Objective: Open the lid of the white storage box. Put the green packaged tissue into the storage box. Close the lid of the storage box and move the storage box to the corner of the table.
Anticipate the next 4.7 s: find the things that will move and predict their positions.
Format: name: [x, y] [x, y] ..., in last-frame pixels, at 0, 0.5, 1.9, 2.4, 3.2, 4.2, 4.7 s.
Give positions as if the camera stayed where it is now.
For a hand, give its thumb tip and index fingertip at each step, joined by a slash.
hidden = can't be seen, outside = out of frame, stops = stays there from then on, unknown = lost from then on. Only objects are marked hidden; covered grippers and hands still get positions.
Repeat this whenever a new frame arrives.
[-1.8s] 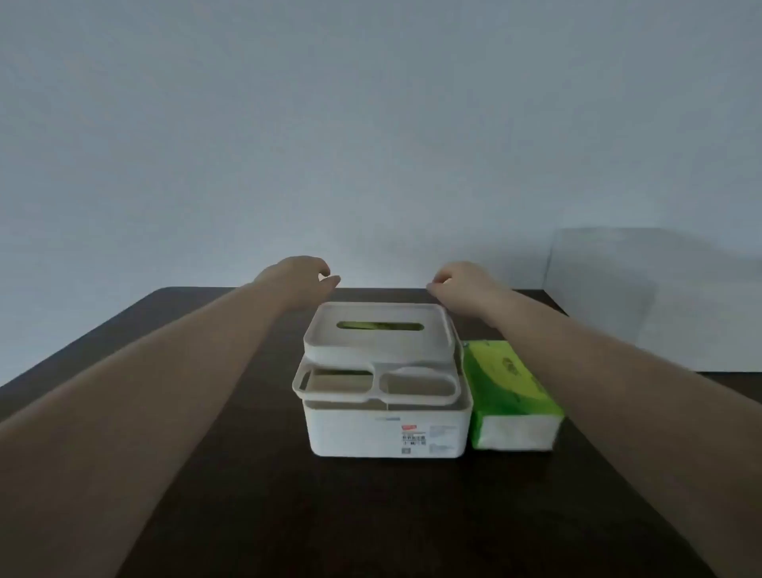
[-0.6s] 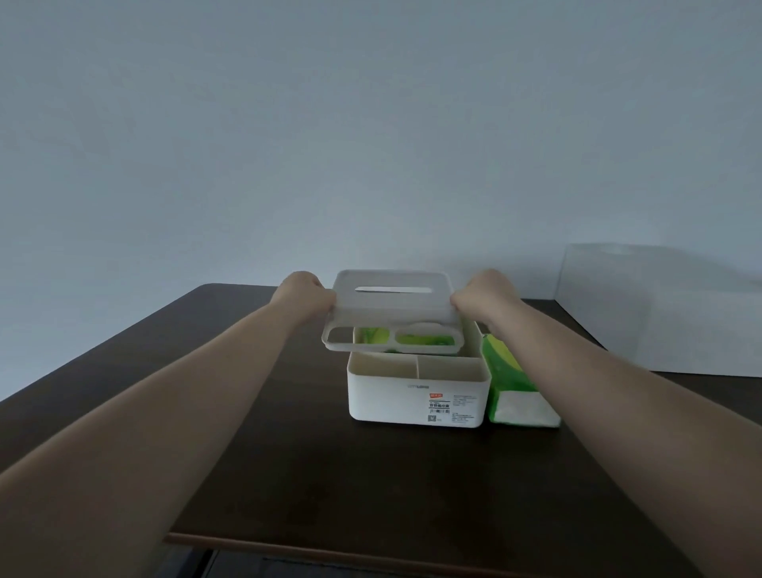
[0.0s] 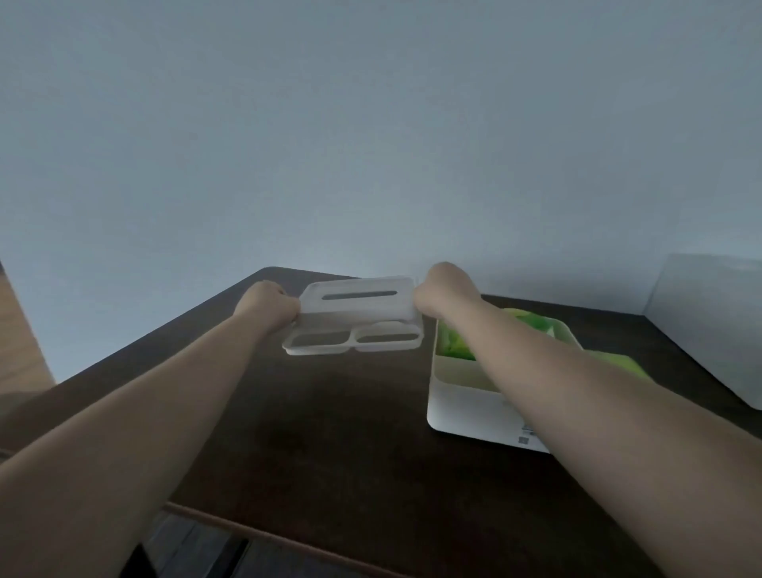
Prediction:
white slotted box lid: [356, 315] [327, 351] [327, 363] stops
green tissue pack: [494, 334] [494, 334] [503, 339] [526, 278] [469, 305] [488, 305] [488, 305]
green tissue pack: [619, 367] [619, 367] [636, 412] [638, 419] [563, 285] [516, 343] [506, 337]
left hand: [288, 310]/[291, 317] [260, 339]/[259, 342] [471, 338]/[466, 317] [485, 258]/[482, 263] [433, 301]/[438, 301] [381, 316]/[379, 317] [310, 323]/[306, 330]
right hand: [429, 297]/[432, 303] [388, 337]/[388, 346] [593, 366]/[623, 358] [583, 404]/[601, 355] [544, 290]/[551, 223] [496, 359]/[464, 310] [417, 286]/[417, 289]

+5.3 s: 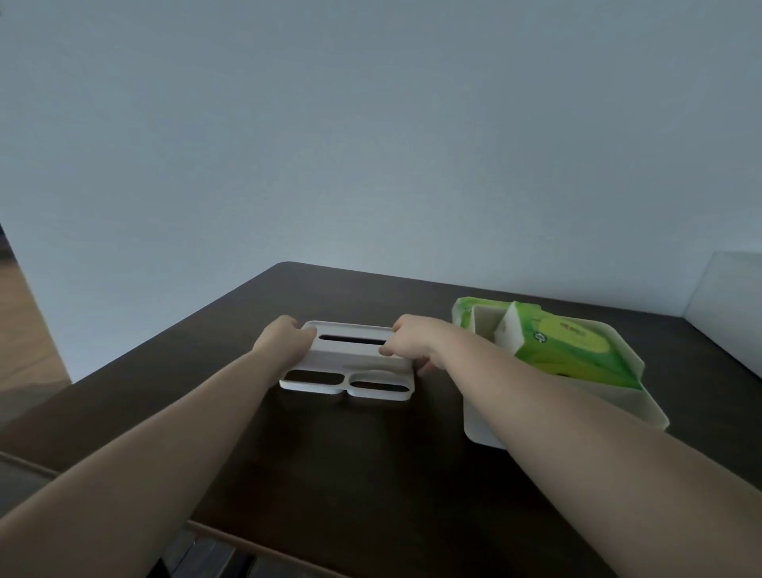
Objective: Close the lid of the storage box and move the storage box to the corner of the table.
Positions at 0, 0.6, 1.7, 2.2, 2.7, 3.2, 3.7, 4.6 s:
white slotted box lid: [351, 358] [397, 305] [512, 350] [510, 352] [509, 353] [509, 347] [514, 343] [507, 341]
white storage box: [560, 393] [560, 393] [560, 393] [560, 393] [560, 393] [560, 393] [558, 412] [562, 414]
left hand: [309, 328]/[304, 332] [335, 291]/[344, 299] [471, 319]/[478, 327] [466, 318]/[486, 321] [477, 312]/[477, 302] [506, 326]/[499, 346] [485, 353]/[508, 370] [537, 435]/[495, 388]
right hand: [384, 351]/[395, 335] [467, 279]/[468, 285] [639, 344]/[628, 353] [632, 345]/[614, 350] [620, 336]/[592, 331] [622, 339]/[610, 349] [634, 346]/[623, 361] [610, 470]/[617, 396]

